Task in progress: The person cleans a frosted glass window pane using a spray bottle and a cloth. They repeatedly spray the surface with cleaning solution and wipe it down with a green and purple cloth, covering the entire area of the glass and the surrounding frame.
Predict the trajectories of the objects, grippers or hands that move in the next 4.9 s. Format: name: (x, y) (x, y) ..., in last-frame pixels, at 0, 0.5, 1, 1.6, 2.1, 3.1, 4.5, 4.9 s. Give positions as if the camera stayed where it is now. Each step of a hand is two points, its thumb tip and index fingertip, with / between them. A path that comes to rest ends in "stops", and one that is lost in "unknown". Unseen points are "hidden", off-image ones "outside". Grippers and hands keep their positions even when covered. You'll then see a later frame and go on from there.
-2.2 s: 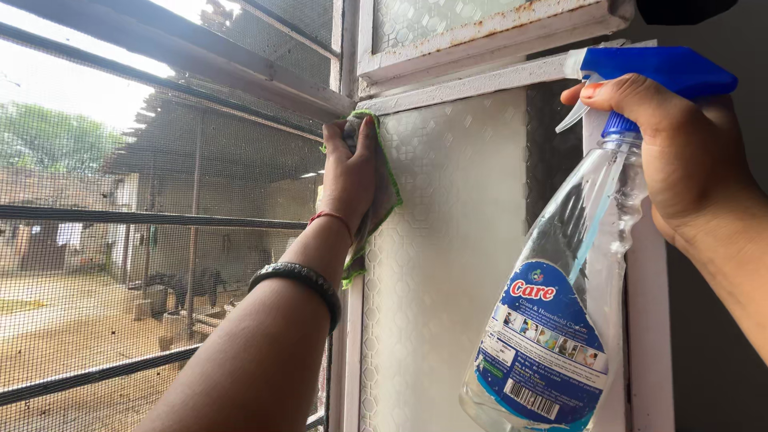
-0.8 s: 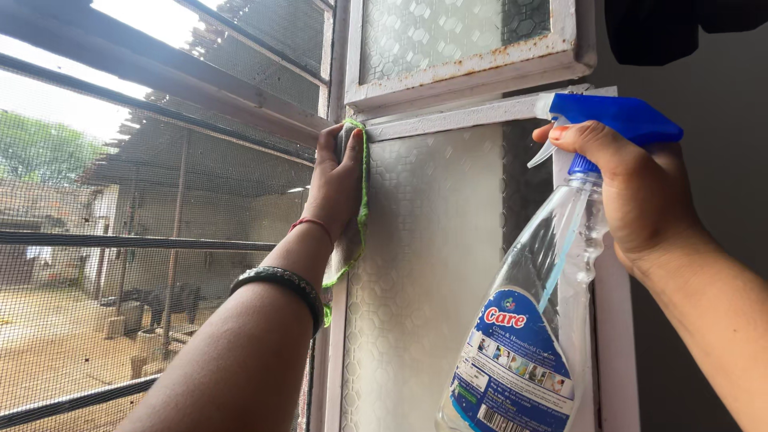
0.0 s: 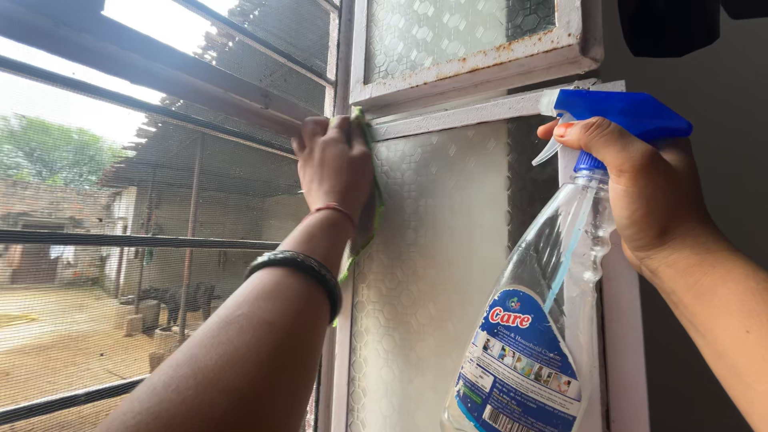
grey-purple cloth with green edging: (368, 204) (377, 158) (389, 137) (383, 145) (399, 158) (500, 166) (445, 184) (482, 175)
left hand: (357, 129)/(356, 129) (495, 96)/(489, 90) (462, 111)/(456, 97) (437, 108)/(428, 104) (437, 107)/(430, 104) (550, 72)/(546, 63) (464, 106)/(447, 102) (543, 124)/(537, 79)
right hand: (574, 128)/(555, 127) (568, 126)/(554, 118) (569, 133)/(554, 133) (568, 133)/(554, 132) (571, 133)/(555, 128) (577, 121)/(563, 117) (569, 138)/(564, 140) (575, 146)/(577, 156)

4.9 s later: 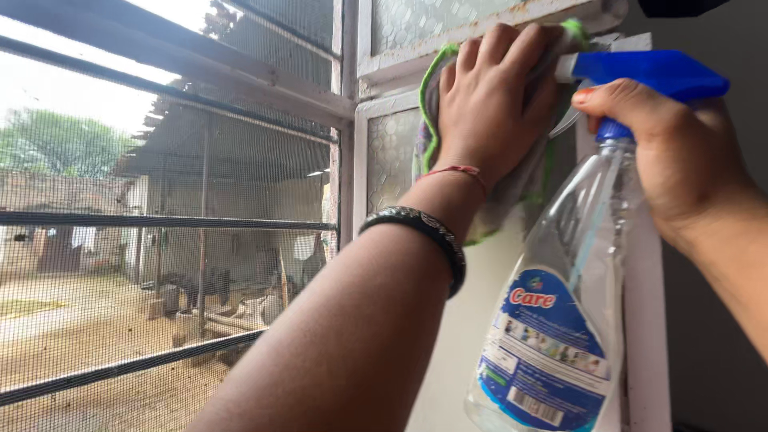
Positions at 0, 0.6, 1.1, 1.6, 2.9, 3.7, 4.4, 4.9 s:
clear spray bottle with blue trigger head: (572, 254) (573, 261) (573, 260) (576, 254) (580, 259) (597, 259) (581, 260) (577, 260)
grey-purple cloth with green edging: (494, 138) (458, 148) (406, 165) (388, 184) (374, 227) (486, 198) (414, 180) (389, 237)
left hand: (560, 78)/(554, 26) (512, 91)/(475, 69) (441, 103)/(416, 82) (393, 114)/(357, 85) (369, 153)/(360, 147) (560, 185)/(554, 123) (454, 162)/(440, 106) (401, 198)/(386, 158)
right hand: (598, 96)/(600, 108) (603, 99)/(593, 108) (604, 98)/(598, 110) (607, 98)/(603, 108) (612, 107)/(608, 119) (627, 105)/(618, 112) (611, 113)/(606, 129) (617, 122)/(607, 137)

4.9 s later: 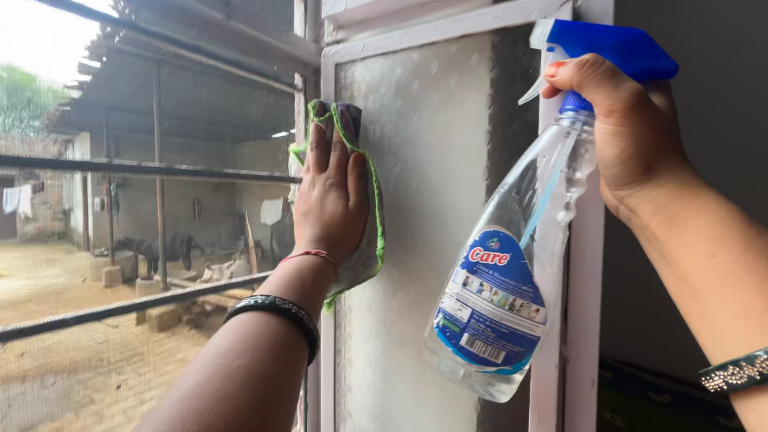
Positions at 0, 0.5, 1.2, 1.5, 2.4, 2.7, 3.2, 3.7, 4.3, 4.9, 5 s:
clear spray bottle with blue trigger head: (526, 214) (511, 253) (519, 342) (509, 340) (507, 383) (502, 421) outside (359, 422) hidden hidden hidden
grey-purple cloth with green edging: (348, 198) (357, 193) (360, 336) (352, 330) (329, 332) (332, 372) (324, 395) (340, 336) (429, 267) (406, 300) (410, 294)
left hand: (358, 157)/(342, 115) (392, 157)/(360, 118) (378, 321)/(361, 274) (356, 300)/(338, 262) (323, 257)/(340, 267) (320, 308)/(344, 318) (315, 351)/(317, 337) (330, 279)/(357, 291) (415, 209)/(418, 196) (417, 227)/(416, 220) (426, 208)/(424, 200)
right hand: (566, 72)/(558, 88) (542, 121)/(538, 122) (536, 221)/(534, 214) (538, 231)/(533, 225) (537, 301)/(527, 279) (517, 333)/(519, 303) (426, 387)/(439, 381) (332, 429)/(347, 400) (397, 336)/(450, 271) (383, 299)/(395, 257) (405, 268)/(403, 245)

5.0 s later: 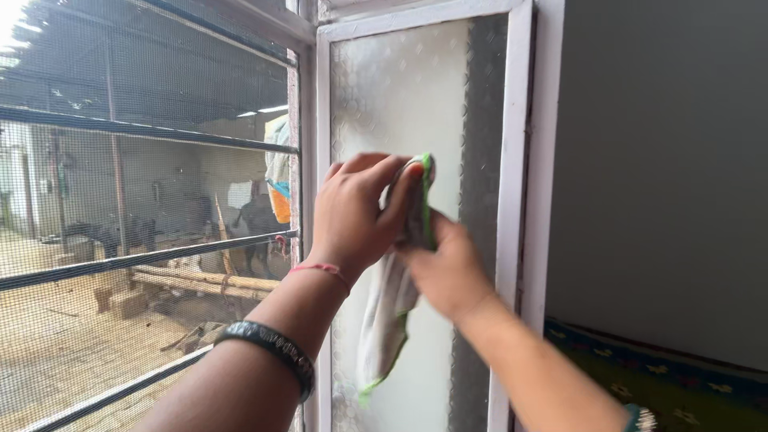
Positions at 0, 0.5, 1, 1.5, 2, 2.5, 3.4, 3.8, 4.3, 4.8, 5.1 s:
grey-purple cloth with green edging: (398, 264) (619, 131) (592, 199) (579, 204) (558, 57) (450, 80) (406, 94) (358, 190) (490, 25) (503, 186) (520, 109)
left hand: (416, 175)/(412, 169) (488, 114)/(473, 75) (516, 173)/(499, 106) (475, 92)/(464, 47) outside outside outside outside outside outside outside
right hand: (393, 238)/(389, 216) (639, 84)/(587, 90) (542, 151)/(537, 142) (545, 153)/(553, 133) (476, 34)/outside (406, 100)/outside (435, 67)/(422, 42) (372, 206)/(336, 175) (505, 64)/outside (529, 203)/(506, 181) (558, 118)/(529, 76)

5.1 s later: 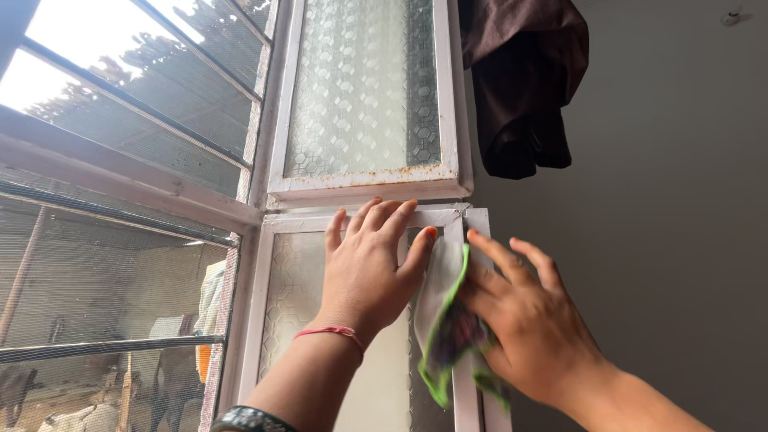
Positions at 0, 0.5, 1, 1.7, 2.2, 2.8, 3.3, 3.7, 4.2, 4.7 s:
grey-purple cloth with green edging: (450, 318) (499, 325) outside outside outside outside outside outside outside outside
left hand: (424, 230)/(408, 199) (421, 239)/(407, 197) (486, 339)/(451, 269) outside/(463, 382) outside/(450, 422) outside outside outside outside outside
right hand: (481, 329)/(455, 293) (461, 355)/(478, 306) outside/(504, 431) outside outside outside outside outside outside outside

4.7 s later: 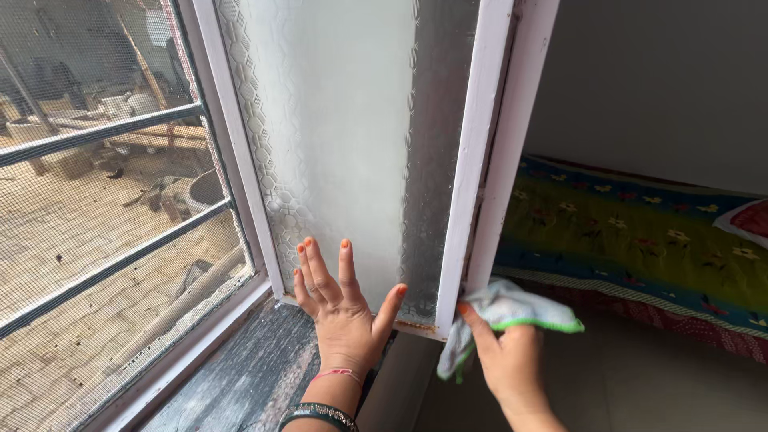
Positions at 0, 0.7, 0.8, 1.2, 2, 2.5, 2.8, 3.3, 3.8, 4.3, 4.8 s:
grey-purple cloth with green edging: (502, 318) (502, 335) (502, 335) (514, 301) (493, 308) (497, 296) (483, 345) (494, 311) (414, 363) (431, 368) (409, 357)
right hand: (466, 315)/(472, 316) (475, 349)/(473, 339) (467, 347)/(469, 335) (471, 303)/(488, 292) (464, 295)/(469, 293) (468, 290)/(472, 286) (455, 337)/(460, 330) (462, 300)/(468, 292) (450, 329)/(435, 325) (451, 335)/(435, 331) (449, 330)/(413, 321)

